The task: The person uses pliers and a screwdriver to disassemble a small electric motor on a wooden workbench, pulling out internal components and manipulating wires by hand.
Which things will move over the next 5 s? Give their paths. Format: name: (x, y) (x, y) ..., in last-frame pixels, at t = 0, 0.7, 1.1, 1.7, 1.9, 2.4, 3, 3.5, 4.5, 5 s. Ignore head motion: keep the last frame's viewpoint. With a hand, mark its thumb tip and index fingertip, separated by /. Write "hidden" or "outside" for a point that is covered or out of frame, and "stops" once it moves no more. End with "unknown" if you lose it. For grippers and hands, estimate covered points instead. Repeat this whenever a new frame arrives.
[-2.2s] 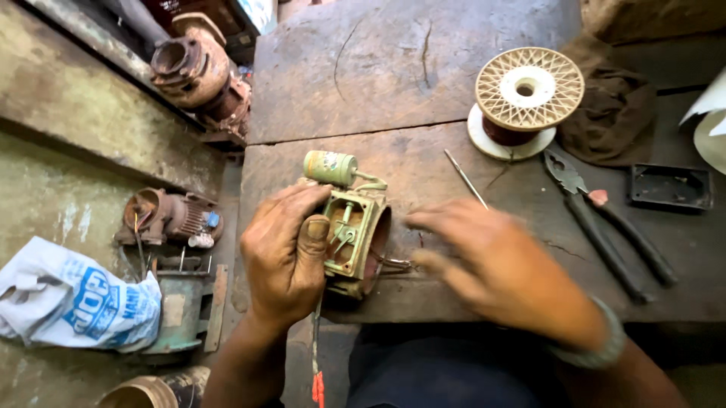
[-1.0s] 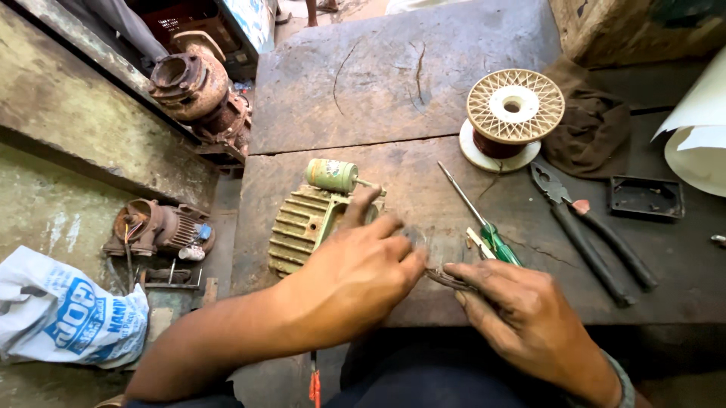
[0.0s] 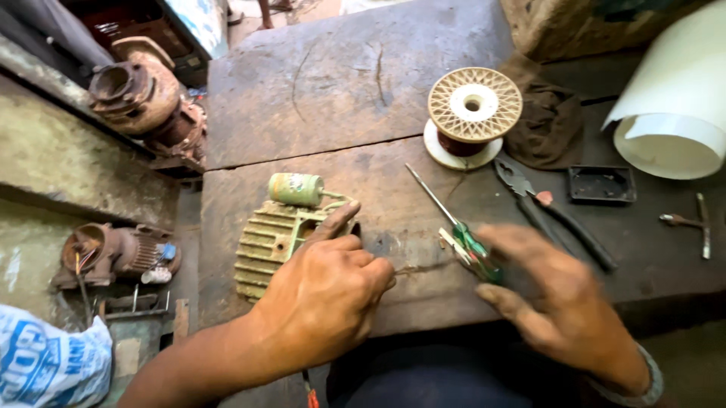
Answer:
black-handled pliers: (542, 210) (560, 209) (509, 300) (444, 293) (440, 286) (429, 278) (423, 272) (420, 279) (422, 279) (467, 241)
bundle of sleeved lead wires: (417, 270) (421, 257) (418, 246) (408, 244) (413, 252) (406, 247) (411, 247) (409, 255) (384, 270) (373, 277)
left hand: (371, 290)/(370, 290) (376, 279)/(381, 271) (384, 277)/(383, 260) (374, 277)/(373, 269) (376, 282)/(371, 276) (376, 286)/(366, 284) (375, 281)/(364, 284) (374, 283)/(369, 278) (374, 288)/(361, 291) (381, 301)/(350, 257)
right hand: (492, 291)/(488, 248) (585, 247)/(594, 248) (529, 313)/(503, 321) (454, 355)/(449, 308) (450, 351)/(444, 307) (431, 324)/(433, 284) (445, 294)/(439, 268) (444, 340)/(429, 323) (436, 314)/(426, 281) (481, 298)/(480, 267)

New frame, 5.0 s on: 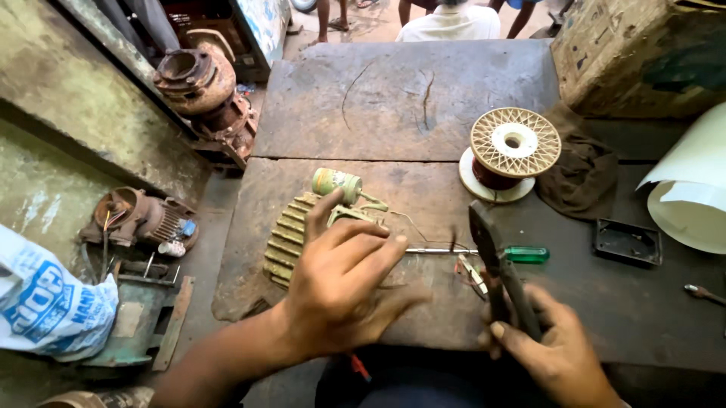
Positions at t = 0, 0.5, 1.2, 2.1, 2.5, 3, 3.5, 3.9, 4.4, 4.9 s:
green finned electric motor with capacitor: (304, 232) (304, 232) (304, 232) (318, 237) (325, 240) (335, 251) (343, 249) (343, 249) (350, 239) (360, 235)
black-handled pliers: (499, 272) (518, 259) (513, 259) (530, 259) stops
thin cable with red ends: (358, 365) (335, 302) (321, 297) (333, 289) (331, 300) (293, 239) (263, 190) (376, 155) stops
bundle of sleeved lead wires: (451, 240) (451, 240) (451, 240) (451, 240) (451, 240) (451, 240) (451, 240) (451, 240) (441, 251) (466, 242)
left hand: (423, 300)/(404, 251) (356, 306)/(329, 285) (318, 308)/(317, 301) (330, 295)/(326, 298) (321, 315)/(316, 319) (186, 396)/(183, 386) (262, 199)/(257, 194) (292, 196)/(290, 169) (395, 282)/(336, 220) (361, 286)/(345, 220)
right hand: (500, 332)/(504, 301) (506, 331)/(496, 296) (511, 295)/(531, 272) (331, 295)/(323, 250) (333, 292)/(329, 246) (346, 291)/(335, 245) (470, 294)/(491, 271) (433, 300)/(441, 274) (466, 292)/(465, 263) (475, 277)/(490, 252)

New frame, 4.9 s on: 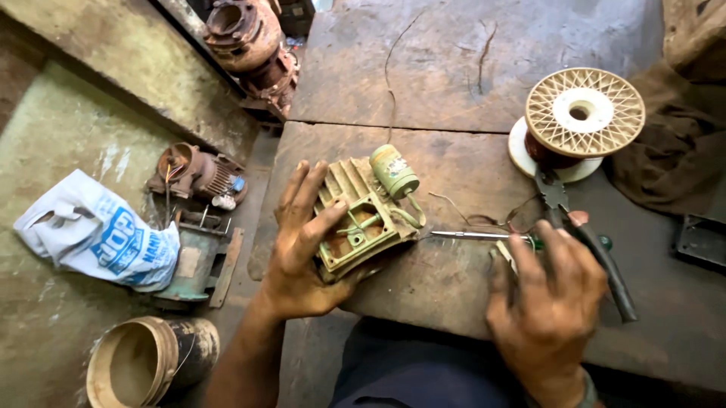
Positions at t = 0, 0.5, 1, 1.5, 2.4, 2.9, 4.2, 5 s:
bundle of sleeved lead wires: (488, 220) (494, 204) stops
left hand: (367, 268)/(342, 202) (329, 279)/(304, 219) (355, 277)/(294, 232) (364, 245)/(334, 240) (368, 250)/(338, 244) (368, 246)/(338, 243) (364, 271)/(317, 242) (316, 228)/(320, 187)
right hand: (497, 258)/(515, 233) (466, 279)/(472, 260) (469, 280)/(478, 265) (467, 282)/(475, 268) (470, 289)/(478, 276) (472, 288)/(480, 275) (473, 290)/(481, 280) (479, 277)/(493, 282)

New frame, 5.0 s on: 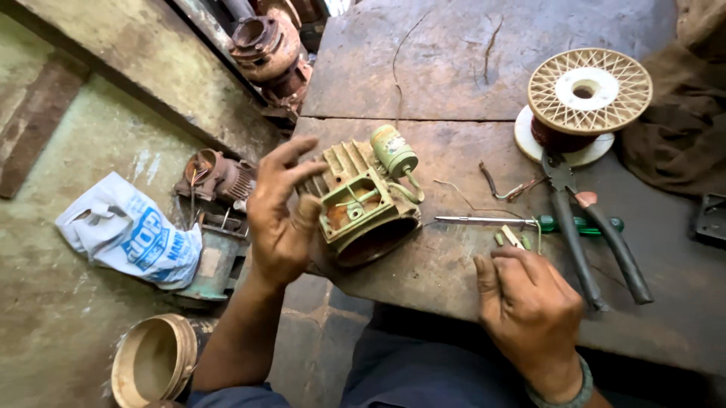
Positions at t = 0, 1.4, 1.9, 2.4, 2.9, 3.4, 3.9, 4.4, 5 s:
green finned electric motor with capacitor: (363, 198) (349, 190) (344, 188) (351, 186) (342, 188) (343, 174) (346, 196) (335, 196) (315, 189)
black-handled pliers: (583, 221) (583, 221) (583, 221) (583, 221) (583, 221) (560, 199) (621, 174) (465, 116) (465, 116)
green-handled screwdriver: (530, 222) (530, 222) (530, 222) (530, 222) (530, 222) (530, 222) (530, 222) (500, 203) (287, 2)
left hand: (318, 199)/(325, 167) (372, 230)/(341, 167) (373, 226)/(329, 157) (377, 232)/(344, 173) (365, 240)/(327, 174) (338, 230)/(303, 146) (370, 245)/(307, 163) (364, 242)/(298, 170) (321, 162)/(319, 130)
right hand: (479, 259)/(493, 263) (427, 189)/(418, 176) (413, 200)/(399, 166) (450, 181)/(431, 164) (563, 189)/(565, 168) (558, 260)/(608, 213) (623, 262)/(661, 244) (584, 244)/(571, 200) (427, 64)/(420, 0)

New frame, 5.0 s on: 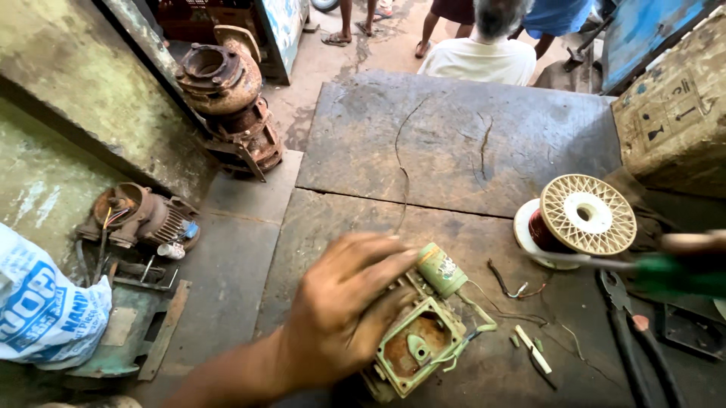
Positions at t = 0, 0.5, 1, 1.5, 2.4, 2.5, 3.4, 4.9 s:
green finned electric motor with capacitor: (414, 334) (404, 324) (406, 320) (404, 316) (401, 312) (401, 318) (402, 327) (423, 342)
green-handled screwdriver: (630, 267) (453, 246) (466, 248) (472, 250) (397, 216) (404, 224) (402, 240) hidden
left hand: (410, 294)/(412, 258) (426, 277)/(435, 251) (428, 271)/(433, 254) (428, 269)/(433, 252) (429, 272)/(435, 252) (430, 271)/(436, 252) (427, 279)/(430, 267) (436, 275)/(439, 253)
right hand: (540, 212)/(545, 154) (436, 259)/(443, 186) (454, 263)/(457, 192) (494, 247)/(491, 199) (508, 214)/(509, 240) (519, 217)/(516, 239) (505, 213)/(490, 238) (538, 242)/(494, 225)

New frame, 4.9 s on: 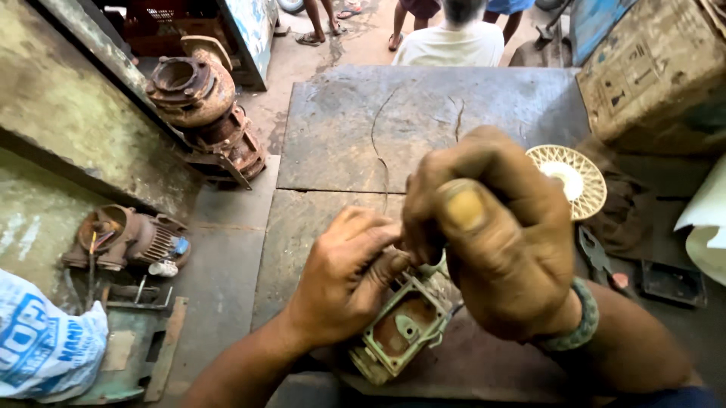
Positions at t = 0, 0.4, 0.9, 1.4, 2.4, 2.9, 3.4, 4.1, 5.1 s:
green finned electric motor with capacitor: (397, 323) (437, 325) (461, 311) (448, 320) (448, 320) (448, 320) (447, 302) (433, 310) (433, 310)
green-handled screwdriver: hidden (634, 349) (679, 397) (640, 376) (601, 372) (595, 378) (615, 379) (710, 397) (608, 316)
left hand: (408, 257)/(410, 236) (454, 317)/(432, 253) (466, 338)/(455, 331) (404, 190)/(384, 194) (382, 219)/(362, 182) (469, 305)/(481, 267) (476, 367)/(454, 252) outside/(419, 296) (311, 317)/(292, 280)
right hand: (479, 212)/(441, 200) outside/(723, 398) outside outside/(695, 383) (635, 386)/(623, 383) (628, 396)/(621, 401) outside outside (549, 344)/(562, 324)

